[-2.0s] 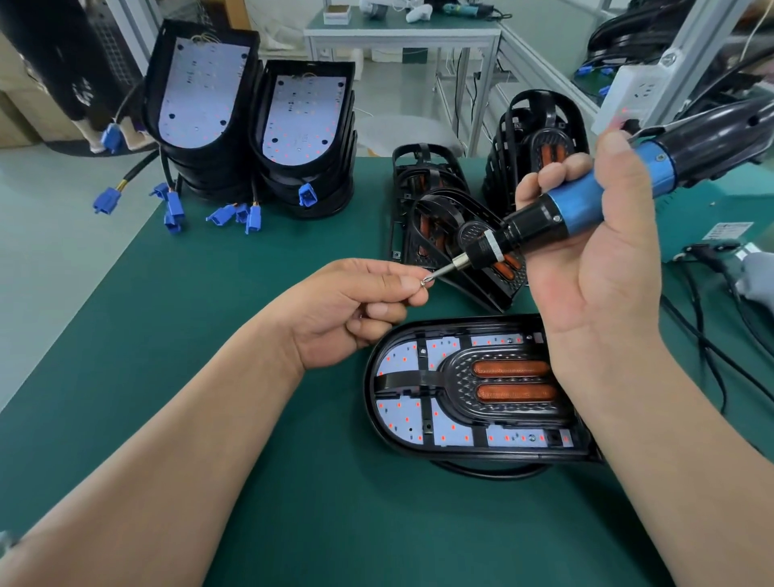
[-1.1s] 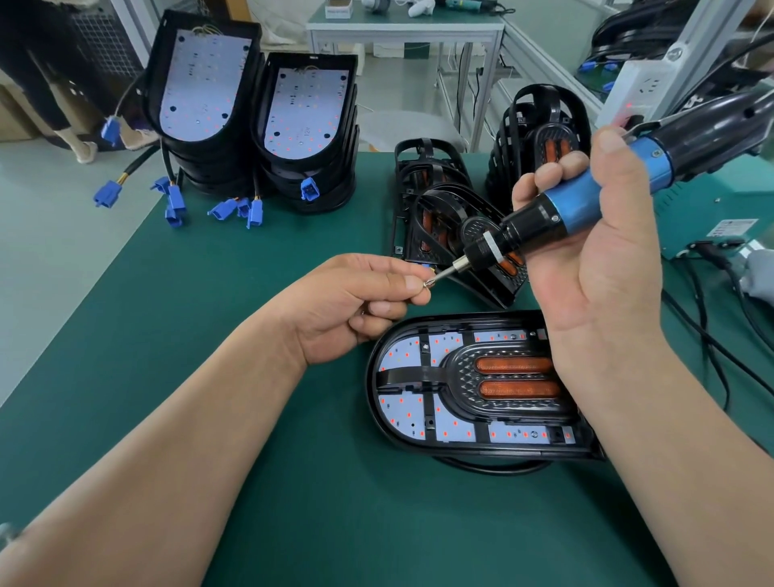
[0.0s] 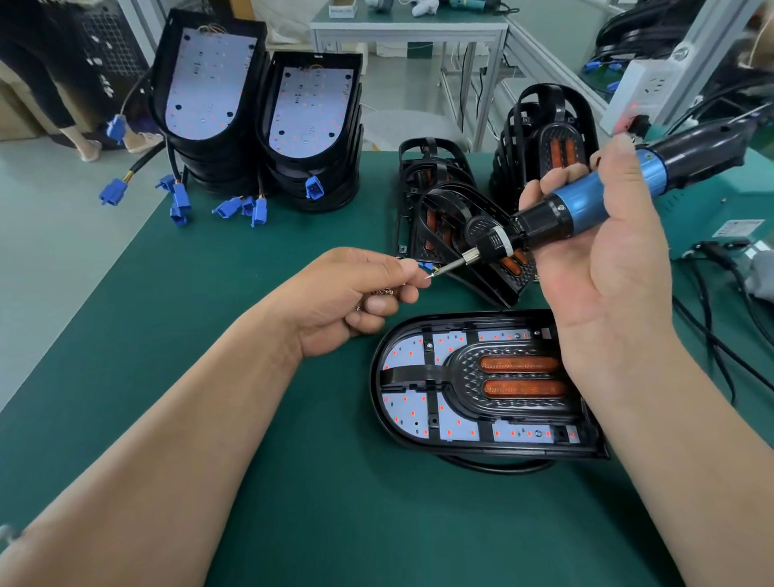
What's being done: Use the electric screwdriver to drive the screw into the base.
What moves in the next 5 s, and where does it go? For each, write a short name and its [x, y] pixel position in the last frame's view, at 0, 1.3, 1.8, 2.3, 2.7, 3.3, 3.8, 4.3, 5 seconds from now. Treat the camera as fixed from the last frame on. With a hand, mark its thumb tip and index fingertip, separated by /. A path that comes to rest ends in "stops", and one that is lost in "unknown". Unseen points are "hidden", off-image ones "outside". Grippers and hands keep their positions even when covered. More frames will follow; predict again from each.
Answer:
blue and black electric screwdriver: [605, 194] [541, 209] [534, 216] [539, 221] [583, 191] [630, 188] [621, 190] [610, 190] [606, 192]
assembled black lamp with orange strips: [484, 385] [477, 369] stops
small silver screw: [429, 276] [429, 405] [427, 409] [429, 410] hidden hidden hidden hidden hidden
left hand: [414, 271]/[423, 290] [420, 323]/[417, 326] [421, 322]/[417, 327] [421, 323]/[412, 332] [400, 292]/[420, 302] [415, 270]/[419, 279] [416, 291]/[423, 280] stops
right hand: [605, 145]/[589, 161] [486, 209]/[478, 180] [479, 220]/[472, 196] [470, 237]/[462, 191] [539, 165]/[539, 150] [604, 147]/[608, 142] [598, 146]/[605, 148] [584, 152]/[592, 148] [585, 151]/[589, 157]

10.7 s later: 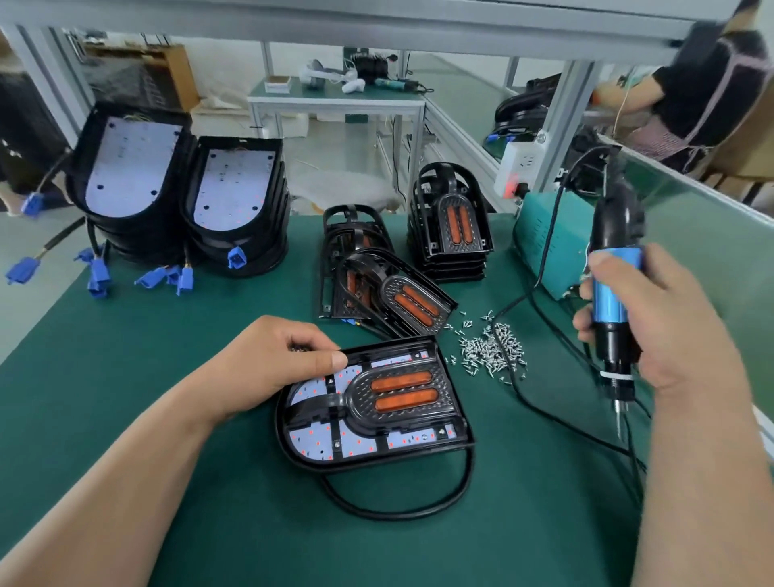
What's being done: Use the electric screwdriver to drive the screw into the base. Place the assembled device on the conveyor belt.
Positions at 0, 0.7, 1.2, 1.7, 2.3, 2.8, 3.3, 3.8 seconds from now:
blue and black electric screwdriver: [614, 284] [562, 323] [564, 340] [565, 333] stops
assembled black lamp with orange strips: [377, 403] [381, 402] [381, 407] [361, 432] [368, 433] [385, 409] [388, 348] [383, 324]
left hand: [344, 358]/[340, 362] [348, 360]/[340, 365] [348, 377]/[343, 374] [341, 386]/[331, 389] [346, 383]/[354, 356] [363, 363]/[346, 361] [349, 318]/[314, 342] [337, 299]/[288, 339]
right hand: [595, 256]/[595, 263] [541, 331]/[572, 332] [534, 302]/[550, 289] [424, 388]/[442, 379] [436, 387]/[432, 391] [426, 348]/[419, 346] [443, 322]/[426, 323] [439, 314]/[416, 313]

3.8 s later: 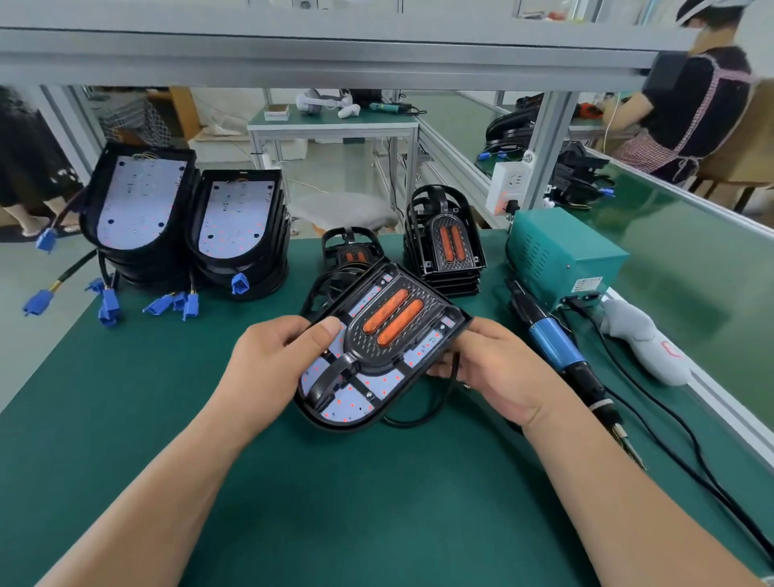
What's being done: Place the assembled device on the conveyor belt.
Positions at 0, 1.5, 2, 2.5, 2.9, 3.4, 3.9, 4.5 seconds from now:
assembled black lamp with orange strips: [379, 344] [515, 263] outside outside outside outside outside hidden
left hand: [335, 321]/[290, 360] [329, 322]/[352, 352] [331, 321]/[350, 354] [325, 321]/[341, 354] [326, 319]/[346, 354] [335, 322]/[354, 356] [344, 330]/[355, 354] [337, 326]/[345, 349]
right hand: [433, 332]/[411, 331] [530, 278]/[505, 259] outside outside outside outside [749, 339]/[771, 316] [413, 283]/[404, 276]

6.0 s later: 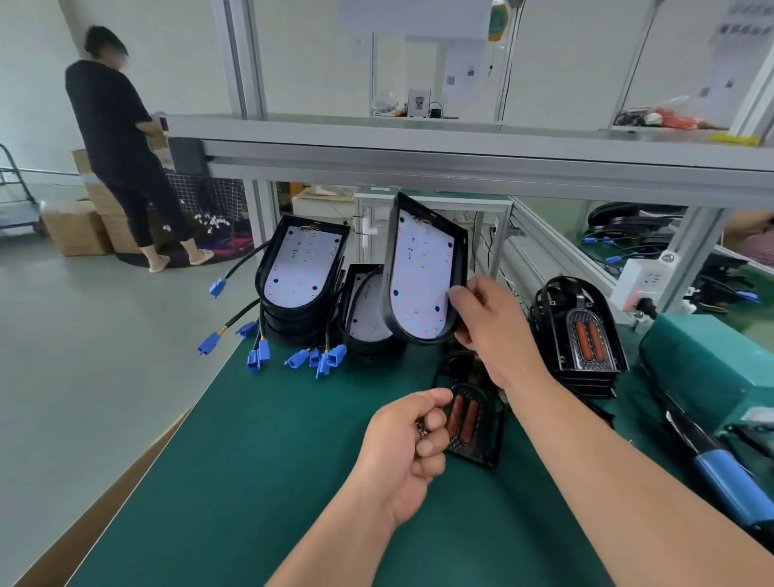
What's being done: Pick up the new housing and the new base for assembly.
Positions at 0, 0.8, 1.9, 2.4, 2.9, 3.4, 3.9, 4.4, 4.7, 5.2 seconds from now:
black base with white LED board: [423, 272] [585, 473] [560, 536] [560, 518] [519, 558] [539, 568] [543, 576] [528, 576] [529, 584] [529, 565]
black housing frame with orange strips: [575, 414] [575, 414] [575, 414] [575, 414] [575, 414] [563, 408] [579, 400] [563, 527] [556, 545] [546, 565]
left hand: [430, 407]/[445, 401] [413, 386]/[437, 403] outside/[437, 575] [520, 500]/[446, 517] [450, 515]/[406, 495] [497, 501]/[484, 504] [498, 516]/[481, 523] [483, 471]/[430, 492] [469, 459]/[444, 484] [488, 482]/[453, 500]
right hand: [453, 292]/[471, 310] [599, 517]/[591, 534] [597, 568]/outside [597, 583]/[612, 584] outside [556, 448]/[573, 385] [575, 465]/[571, 366] outside/[543, 477] outside/[531, 491] outside/[509, 512]

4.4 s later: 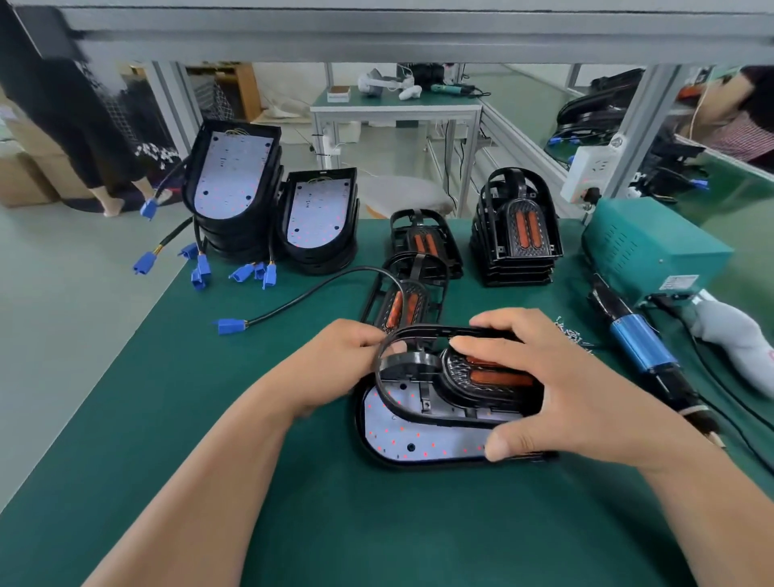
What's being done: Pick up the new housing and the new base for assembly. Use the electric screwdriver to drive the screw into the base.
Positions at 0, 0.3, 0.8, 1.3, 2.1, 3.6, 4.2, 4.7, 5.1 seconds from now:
blue and black electric screwdriver: [642, 345] [642, 345] [642, 345] [642, 345] [644, 342] [633, 217] [593, 246] [593, 246] [567, 256]
black housing frame with orange strips: [466, 375] [456, 389] [451, 408] [452, 414] [454, 416] [458, 425] stops
left hand: [411, 347]/[365, 371] [398, 339]/[376, 362] [413, 354]/[387, 376] [409, 371]/[400, 380] [414, 365]/[400, 375] [392, 331]/[408, 329] [409, 336]/[420, 331] [415, 346]/[424, 337] [419, 347]/[428, 337]
right hand: [487, 459]/[454, 340] [479, 471]/[442, 352] [460, 451]/[428, 374] [464, 426]/[429, 380] [626, 357]/[654, 336] [594, 202]/[597, 205] [579, 213]/[569, 217] [580, 217]/[571, 217] [534, 229]/[543, 222]

